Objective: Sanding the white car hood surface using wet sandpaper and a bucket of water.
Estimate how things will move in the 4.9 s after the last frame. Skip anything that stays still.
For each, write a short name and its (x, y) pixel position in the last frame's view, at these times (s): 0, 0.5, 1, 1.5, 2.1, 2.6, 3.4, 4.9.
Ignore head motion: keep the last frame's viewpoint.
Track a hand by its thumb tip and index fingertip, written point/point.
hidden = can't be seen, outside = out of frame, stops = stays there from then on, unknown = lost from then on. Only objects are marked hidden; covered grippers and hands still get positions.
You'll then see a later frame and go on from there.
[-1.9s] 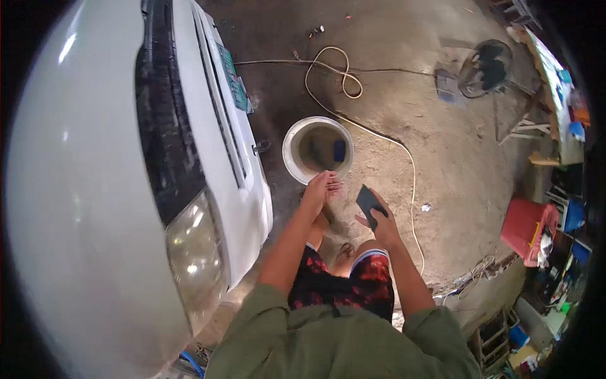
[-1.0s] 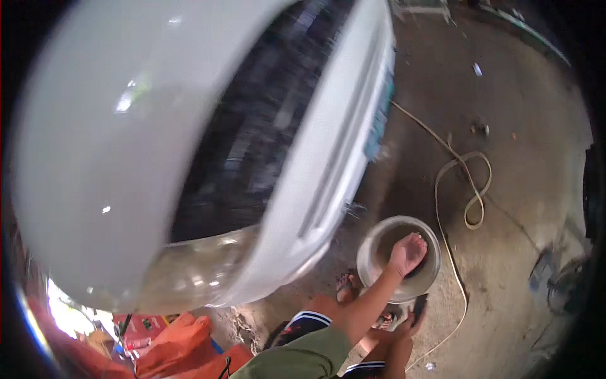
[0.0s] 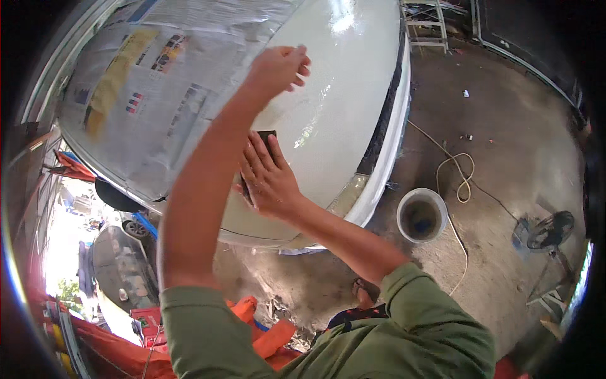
dark sandpaper block: (259, 166) (239, 185) (252, 180) (268, 176) (218, 183) (238, 196) (256, 182) (266, 140)
left hand: (298, 51)/(302, 67) (170, 206)/(176, 200) (164, 226)/(159, 219) (223, 329)/(220, 322) (240, 373)/(236, 366) (260, 366)/(256, 359) (291, 369)/(286, 364) (288, 343)/(282, 336)
right hand: (249, 174)/(250, 139) (234, 200)/(223, 170) (268, 201)/(238, 177) (269, 208)/(239, 186) (226, 212)/(197, 185) (243, 220)/(216, 194) (250, 205)/(225, 181) (266, 182)/(234, 158)

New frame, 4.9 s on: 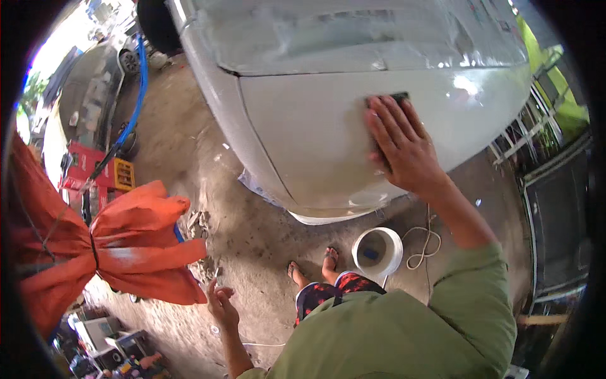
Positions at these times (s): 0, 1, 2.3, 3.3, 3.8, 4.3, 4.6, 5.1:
dark sandpaper block: (391, 125) (426, 139) (422, 93) (393, 88) (388, 107) (423, 108) (474, 67) (434, 105)
left hand: (219, 290)/(214, 277) (231, 288)/(236, 279) (408, 123)/(435, 90) (391, 111)/(414, 79) (392, 128)/(414, 98) (421, 120)/(442, 95) (475, 80)/(488, 67) (432, 121)/(451, 100)
right hand: (348, 153)/(345, 104) (406, 158)/(415, 121) (389, 299)/(378, 294) (447, 270)/(440, 262) (462, 320)/(460, 310) (404, 343)/(397, 339) (453, 302)/(448, 293) (458, 291)/(449, 282)

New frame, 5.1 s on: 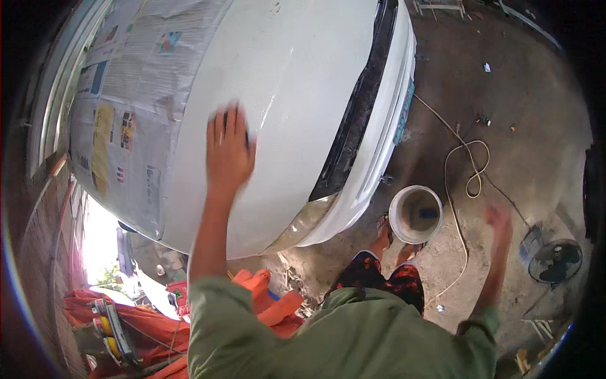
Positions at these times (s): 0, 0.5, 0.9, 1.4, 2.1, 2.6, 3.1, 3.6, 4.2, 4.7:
dark sandpaper block: (231, 135) (241, 155) (250, 114) (239, 173) (288, 108) (295, 76) (320, 76) (327, 88) (292, 177) (263, 187)
left hand: (253, 137)/(239, 109) (262, 157)/(248, 129) (272, 119)/(261, 91) (256, 174)/(246, 146) (308, 113)/(301, 85) (307, 96)/(303, 69) (331, 82)/(338, 61) (341, 98)/(339, 76) (302, 181)/(302, 159) (277, 186)/(276, 163)
right hand: (506, 212)/(493, 205) (545, 265)/(535, 253) (537, 228)/(523, 215) (535, 231)/(524, 226) (521, 234)/(512, 227) (525, 273)/(514, 256) (506, 282)/(495, 265) (506, 295)/(495, 280) (476, 337)/(468, 325) (472, 319)/(462, 309)

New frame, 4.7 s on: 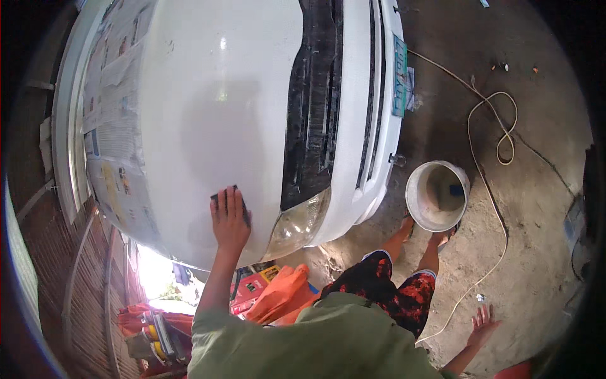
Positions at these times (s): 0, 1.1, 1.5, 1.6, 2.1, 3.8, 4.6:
dark sandpaper block: (230, 208) (228, 199) (232, 207) (230, 190) (268, 140) (435, 173) (231, 220)
left hand: (246, 204)/(236, 184) (245, 190)/(230, 168) (248, 204)/(236, 185) (243, 182)/(230, 162) (292, 141)/(277, 116) (432, 179)/(429, 173) (216, 211)/(225, 237)
right hand: (503, 317)/(495, 304) (513, 302)/(504, 286) (505, 325)/(497, 308) (506, 322)/(500, 303) (547, 280)/(533, 261) (175, 199)/(151, 211) (173, 185)/(159, 210)

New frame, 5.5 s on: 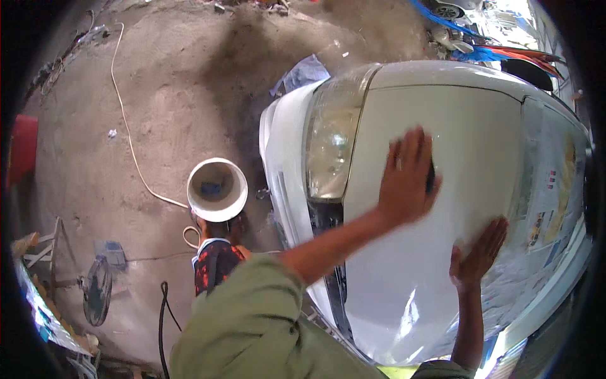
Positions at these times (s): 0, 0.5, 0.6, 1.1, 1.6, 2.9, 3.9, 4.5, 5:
dark sandpaper block: (414, 171) (388, 111) (390, 164) (384, 156) (406, 113) (433, 124) (380, 256) (369, 263) (399, 268)
left hand: (437, 178)/(423, 136) (409, 101)/(379, 82) (412, 161)/(386, 133) (409, 152)/(389, 120) (433, 136)/(418, 96) (458, 143)/(460, 106) (396, 262)/(394, 235) (388, 270)/(379, 251) (412, 276)/(412, 262)

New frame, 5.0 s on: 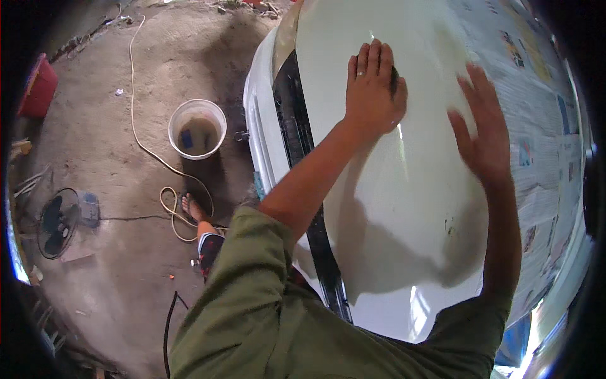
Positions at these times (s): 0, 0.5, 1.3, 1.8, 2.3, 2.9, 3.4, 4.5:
dark sandpaper block: (376, 78) (388, 88) (397, 57) (370, 45) (364, 58) (368, 151) (395, 181) (207, 208)
left hand: (401, 96)/(384, 58) (419, 112)/(405, 76) (424, 72)/(409, 38) (399, 58)/(379, 32) (392, 71)/(372, 40) (390, 147)/(376, 111) (406, 192)/(411, 150) (180, 157)/(178, 153)
right hand: (452, 110)/(462, 75) (456, 203)/(475, 173) (455, 200)/(477, 167) (451, 199)/(476, 164) (454, 205)/(478, 172) (448, 216)/(473, 185) (449, 206)/(470, 174) (210, 213)/(218, 201)

